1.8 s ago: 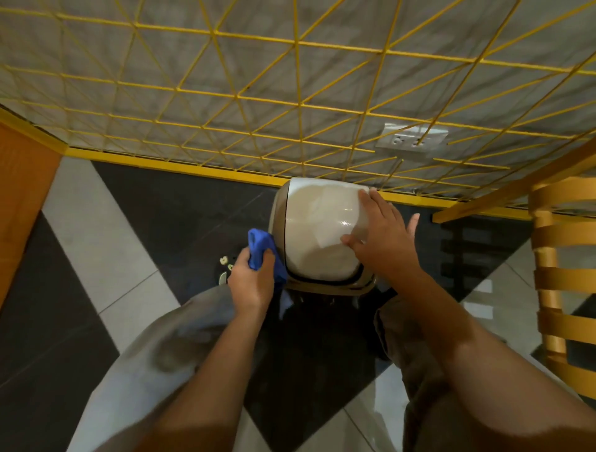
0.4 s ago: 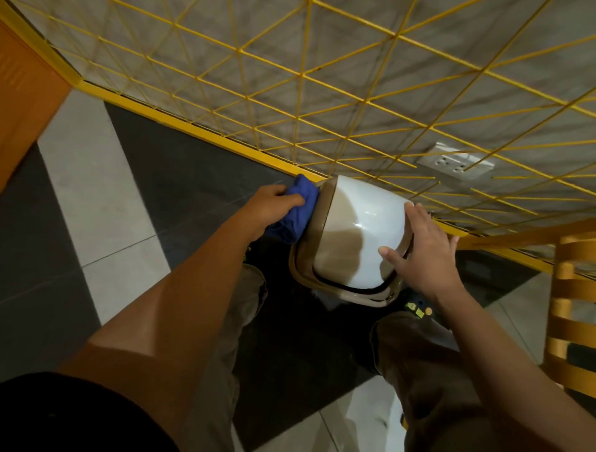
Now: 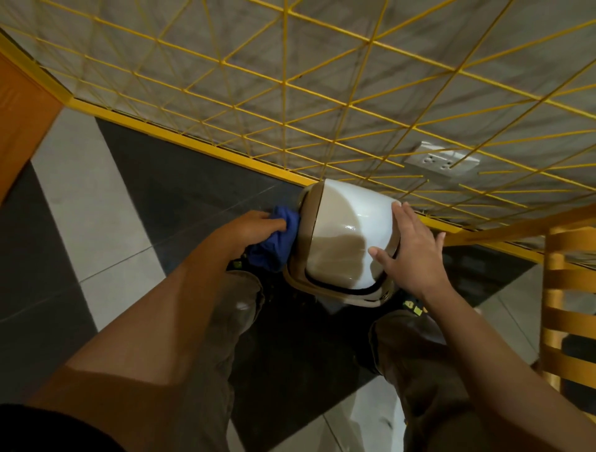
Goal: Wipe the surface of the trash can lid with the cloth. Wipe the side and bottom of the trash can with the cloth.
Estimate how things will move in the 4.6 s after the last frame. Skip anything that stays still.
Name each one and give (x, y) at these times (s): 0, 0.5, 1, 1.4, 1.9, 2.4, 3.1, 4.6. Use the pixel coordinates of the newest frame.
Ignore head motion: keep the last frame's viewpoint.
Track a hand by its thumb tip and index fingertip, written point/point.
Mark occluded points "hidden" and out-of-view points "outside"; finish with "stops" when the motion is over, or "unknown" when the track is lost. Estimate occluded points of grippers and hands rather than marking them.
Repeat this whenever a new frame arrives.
blue cloth: (277, 240) (278, 246) (290, 292) (282, 276) (343, 298) (362, 280) (348, 297) (380, 379)
left hand: (284, 227)/(282, 235) (284, 232)/(284, 232) (284, 272)/(281, 278) (277, 255)/(271, 261) (345, 304)/(334, 302) (371, 289)/(365, 268) (348, 300)/(341, 300) (372, 346)/(366, 329)
right hand: (371, 245)/(398, 197) (370, 245)/(397, 196) (368, 246)/(399, 198) (361, 244)/(395, 200) (362, 249)/(394, 201) (363, 244)/(394, 200) (361, 246)/(394, 201) (409, 359)/(386, 339)

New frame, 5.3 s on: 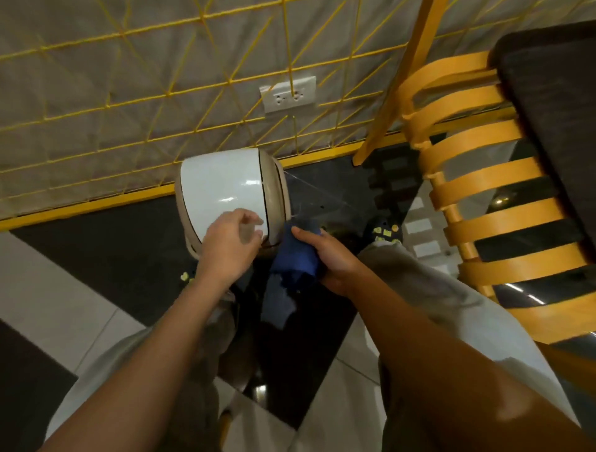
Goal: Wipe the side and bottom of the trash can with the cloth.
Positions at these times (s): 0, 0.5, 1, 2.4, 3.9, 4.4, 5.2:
blue cloth: (295, 253) (301, 223) (297, 204) (321, 250) (257, 269) (263, 242) (267, 238)
left hand: (260, 228)/(259, 217) (275, 199)/(259, 152) (276, 201)/(264, 156) (279, 198)/(264, 153) (234, 169)/(219, 140) (237, 176)/(220, 143) (237, 177)/(220, 144)
right hand: (290, 232)/(284, 232) (297, 226)/(294, 218) (298, 215)/(283, 200) (282, 262)/(278, 239) (264, 278)/(255, 250) (254, 255)/(249, 242) (253, 243)/(245, 224)

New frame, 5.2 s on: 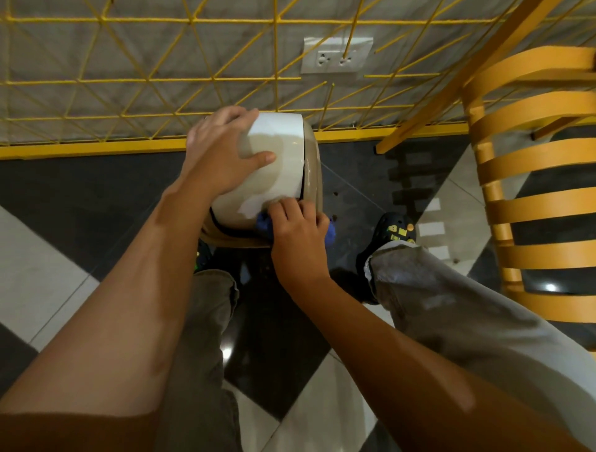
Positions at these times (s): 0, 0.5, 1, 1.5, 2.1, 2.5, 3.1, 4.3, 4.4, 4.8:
blue cloth: (296, 228) (341, 250) (318, 245) (320, 247) (319, 246) (331, 220) (327, 241) (334, 199) (337, 188) (334, 176)
left hand: (274, 148)/(256, 102) (315, 169)/(315, 115) (317, 202)/(306, 119) (316, 199)/(308, 119) (317, 200)/(308, 118) stops
right hand: (279, 232)/(272, 207) (343, 230)/(346, 228) (314, 227)/(324, 220) (320, 222)/(335, 224) (313, 224)/(326, 222) (320, 203)/(329, 204) (319, 221)/(331, 222) (321, 187)/(338, 183) (320, 179)/(339, 171) (317, 161)/(334, 159)

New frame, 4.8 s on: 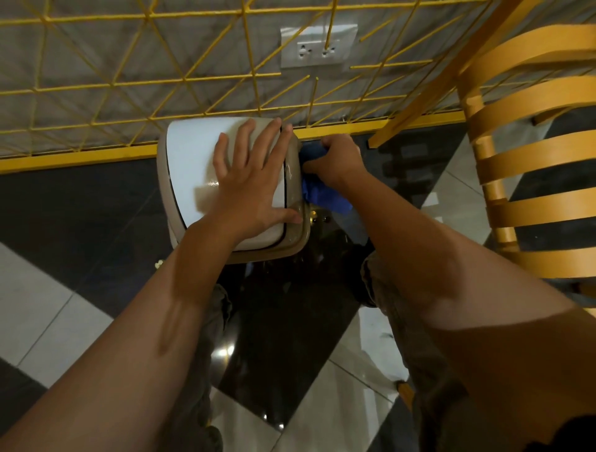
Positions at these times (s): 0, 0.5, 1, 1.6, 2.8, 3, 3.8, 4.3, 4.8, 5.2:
beige trash can with white swing lid: (233, 189) (231, 189) (224, 193) (223, 213) (213, 213) (214, 214) (212, 212) (208, 211) (223, 208) (219, 214)
blue cloth: (320, 182) (320, 191) (305, 232) (259, 297) (294, 235) (298, 247) (291, 240) (300, 238) (269, 294) (262, 298)
left hand: (304, 215)/(290, 123) (300, 215)/(289, 123) (280, 236)/(288, 141) (274, 228)/(299, 177) (250, 177)/(253, 158) (249, 177)/(252, 159) (247, 174)/(252, 156) (246, 172)/(247, 150) (262, 200)/(248, 138) (244, 201)/(229, 158)
right hand: (302, 166)/(319, 165) (300, 176)/(313, 175) (295, 208)/(297, 207) (257, 269)/(267, 261) (284, 226)/(298, 225) (302, 221)/(311, 219) (289, 222)/(304, 224) (288, 213)/(299, 197) (267, 265)/(279, 252) (261, 272)/(280, 265)

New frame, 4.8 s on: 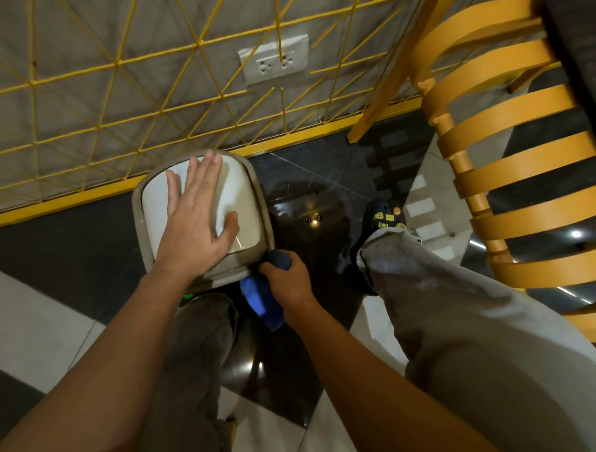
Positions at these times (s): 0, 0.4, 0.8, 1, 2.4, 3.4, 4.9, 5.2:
blue cloth: (264, 294) (256, 297) (270, 262) (266, 286) (240, 305) (267, 230) (270, 253) (266, 234)
left hand: (237, 207)/(216, 154) (221, 210)/(203, 174) (222, 211)/(204, 175) (222, 212)/(203, 175) (223, 212)/(203, 176) (224, 211)/(206, 175) (224, 212)/(211, 178) (226, 211)/(213, 177)
right hand: (257, 266)/(269, 254) (252, 274)/(269, 265) (263, 246)/(270, 241) (261, 267)/(266, 262) (244, 277)/(262, 268) (261, 220)/(264, 216) (261, 247)/(269, 246) (257, 224)/(264, 223)

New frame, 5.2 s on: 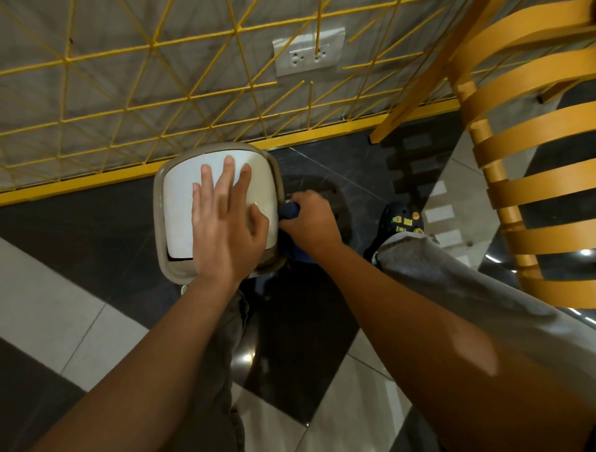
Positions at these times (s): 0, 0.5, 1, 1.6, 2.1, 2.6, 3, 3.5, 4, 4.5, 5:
beige trash can with white swing lid: (220, 213) (221, 212) (221, 213) (229, 224) (226, 223) (224, 222) (223, 223) (223, 223) (223, 221) stops
blue cloth: (290, 230) (281, 179) (331, 275) (249, 320) (266, 290) (267, 296) (278, 266) (282, 259) (273, 286) (283, 249) (282, 258)
left hand: (253, 204)/(242, 168) (252, 203)/(244, 168) (252, 203)/(243, 166) (255, 238)/(262, 200) (262, 192)/(259, 169) (263, 190)/(257, 171) (265, 191)/(258, 172) (262, 193)/(260, 171) (263, 192)/(258, 170) (259, 188)/(258, 166) (260, 186)/(258, 165)
right hand: (281, 219)/(289, 219) (282, 175)/(283, 179) (284, 264)/(281, 252) (232, 320)/(230, 298) (262, 265)/(269, 260) (269, 272)/(277, 283) (285, 235)/(281, 234) (287, 228)/(287, 228) (275, 255)/(280, 252) (282, 223)/(287, 219) (278, 233)/(284, 227)

